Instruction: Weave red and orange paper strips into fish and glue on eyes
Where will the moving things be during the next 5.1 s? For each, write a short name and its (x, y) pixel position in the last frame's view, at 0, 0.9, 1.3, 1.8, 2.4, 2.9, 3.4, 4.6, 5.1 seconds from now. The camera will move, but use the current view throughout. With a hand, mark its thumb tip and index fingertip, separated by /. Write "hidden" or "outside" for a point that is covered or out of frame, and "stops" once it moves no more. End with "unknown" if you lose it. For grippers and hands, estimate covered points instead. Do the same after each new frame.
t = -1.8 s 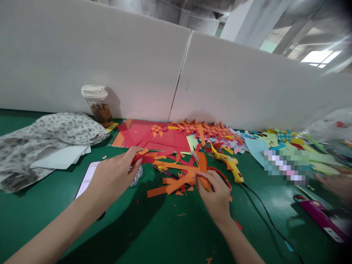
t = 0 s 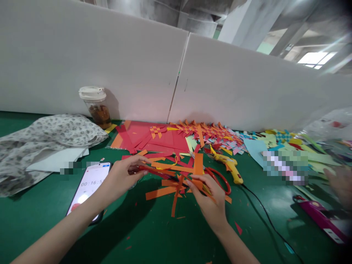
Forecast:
long orange paper strip: (199, 185) (191, 172) (194, 171) (161, 192) (164, 184) (166, 182) (171, 184) (171, 191) (150, 150)
folded orange paper strip: (177, 197) (177, 191) (177, 191) (179, 182) (178, 192) (193, 184) hidden (184, 191) (208, 170)
left hand: (147, 170)/(150, 165) (149, 165)/(145, 164) (150, 165)/(150, 153) (167, 193)/(172, 186) (155, 172)/(150, 176) (157, 168)/(152, 173) (166, 186)/(163, 182) (171, 202)/(173, 211) (150, 170)/(153, 164)
right hand: (191, 182)/(192, 178) (188, 185)/(186, 171) (191, 183)/(188, 175) (176, 205)/(165, 204) (179, 191)/(185, 196) (203, 176)/(204, 165) (187, 171)/(189, 163) (194, 201)/(194, 208) (215, 170)/(214, 172)

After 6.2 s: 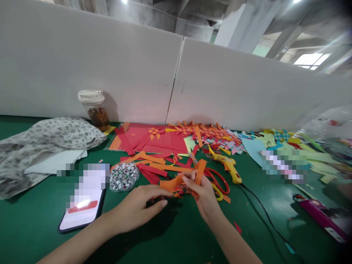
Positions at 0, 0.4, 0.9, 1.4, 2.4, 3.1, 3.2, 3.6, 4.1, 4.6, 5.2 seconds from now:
long orange paper strip: (173, 183) (169, 185) (166, 170) (114, 155) (166, 193) (164, 195) (164, 195) (170, 206) (158, 181) (146, 172) (148, 172)
folded red paper strip: hidden hidden hidden hidden (184, 162) (172, 203) (173, 199) (175, 204) (190, 169) (176, 180) (168, 199)
folded orange paper strip: (200, 172) (200, 172) (197, 176) (187, 169) hidden (183, 164) stops
left hand: (166, 203)/(177, 196) (163, 193)/(166, 177) (157, 176)/(153, 174) (132, 161)/(132, 157) (155, 174)/(156, 177) (160, 183)/(158, 195) (160, 182)/(157, 195) (172, 203)/(173, 213) (156, 174)/(157, 179) (152, 175)/(151, 174) (149, 175)/(152, 174)
right hand: (184, 178)/(193, 182) (182, 179)/(196, 183) (192, 169)/(189, 170) (196, 170)/(202, 177) (186, 171)/(190, 174) (186, 177)/(185, 174) (191, 173)/(190, 168) (172, 190)/(171, 192) (185, 179)/(187, 180) (174, 199)/(171, 198) (167, 217)/(162, 212)

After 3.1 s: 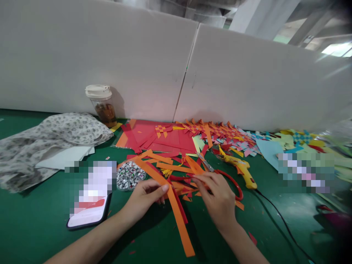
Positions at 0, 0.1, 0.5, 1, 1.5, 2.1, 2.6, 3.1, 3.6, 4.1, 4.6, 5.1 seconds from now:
long orange paper strip: (173, 199) (173, 199) (180, 212) (166, 183) (154, 173) (155, 172) (183, 191) (180, 189) (171, 208) (174, 210) (170, 209) (167, 201)
folded red paper strip: (181, 208) (182, 205) (185, 210) (200, 173) (187, 185) (178, 205) (175, 185) (181, 179) (169, 182) (170, 190) (165, 185) (158, 179)
left hand: (168, 186)/(166, 198) (168, 185)/(165, 199) (181, 210)/(183, 219) (164, 176)/(165, 181) (160, 176)/(159, 176) (157, 176)/(159, 175) (176, 194)/(181, 196) (178, 208)/(181, 187) (176, 195)/(175, 192) (176, 194)/(175, 198) (171, 185)/(170, 187) (172, 189)/(171, 190)
right hand: (196, 181)/(195, 177) (202, 177)/(201, 171) (182, 195)/(180, 197) (196, 183)/(197, 184) (184, 205)/(182, 205) (176, 224)/(172, 219) (183, 203)/(182, 203) (190, 190)/(194, 186) (181, 197)/(188, 189) (183, 191)/(184, 185) (181, 195)/(181, 184) (181, 199)/(179, 183)

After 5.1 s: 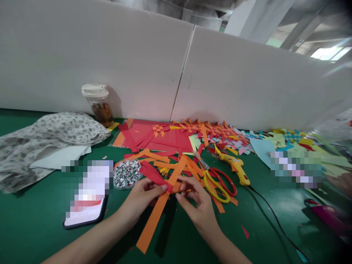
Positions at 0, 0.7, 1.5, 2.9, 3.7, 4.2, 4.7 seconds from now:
long orange paper strip: (164, 198) (175, 187) (187, 187) (157, 152) (180, 193) (183, 191) (182, 194)
folded red paper strip: (156, 177) (155, 193) (161, 183) (133, 153) (163, 173) (164, 174) (165, 175)
left hand: (169, 186)/(168, 187) (175, 195)/(171, 196) (175, 195)/(174, 192) (150, 165)/(148, 167) (168, 186)/(173, 188) (168, 187)/(173, 190) (169, 189)/(174, 192)
right hand: (177, 196)/(176, 181) (178, 191)/(186, 176) (180, 188)/(184, 177) (175, 157)/(173, 150) (176, 193)/(176, 182) (180, 188)/(185, 174) (177, 193)/(179, 178)

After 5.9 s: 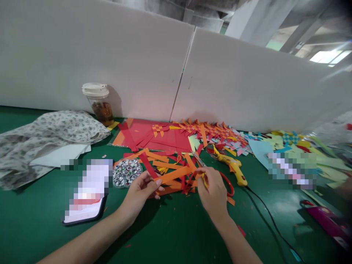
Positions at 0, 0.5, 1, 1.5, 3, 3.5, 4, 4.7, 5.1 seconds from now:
long orange paper strip: (174, 175) (173, 174) (175, 179) (174, 180) (169, 180) (170, 178) (175, 180) (181, 184) (183, 186)
folded red paper strip: (149, 166) (149, 166) (151, 167) (149, 168) (147, 171) (147, 170) (148, 172) (156, 171) (157, 171)
folded red paper strip: (194, 175) (203, 162) (211, 175) (206, 182) (190, 186) (194, 184) (184, 186) (171, 187) (169, 190)
left hand: (163, 181)/(159, 181) (163, 180)/(159, 178) (164, 182)/(161, 181) (163, 181)/(159, 179) (163, 182)/(160, 181) (163, 181)/(160, 181) (163, 181)/(160, 181) (168, 191)/(168, 182) (167, 191)/(171, 184)
right hand: (199, 176)/(195, 172) (196, 174)/(196, 176) (202, 183)/(201, 176) (200, 188)/(197, 181) (193, 206)/(181, 196) (196, 200)/(184, 186) unknown

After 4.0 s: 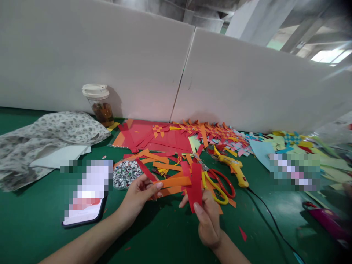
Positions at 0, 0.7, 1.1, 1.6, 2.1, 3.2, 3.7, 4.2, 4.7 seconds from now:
long orange paper strip: (175, 182) (181, 186) (183, 188) (184, 189) (184, 209) (183, 201) (178, 194) (182, 208) (181, 206)
folded red paper strip: (148, 173) (156, 173) (158, 172) (157, 175) (171, 187) (168, 178) (169, 181) stops
folded red paper strip: (184, 188) (171, 189) (169, 191) (169, 193) (180, 196) (183, 191) (184, 192) (182, 191) (180, 191)
left hand: (163, 183)/(160, 182) (168, 193)/(169, 184) (168, 192)/(171, 186) (167, 192)/(172, 187) (171, 207)/(173, 209) (169, 190)/(172, 201) (172, 198)/(173, 197) (172, 202)/(174, 196) (171, 202)/(171, 192)

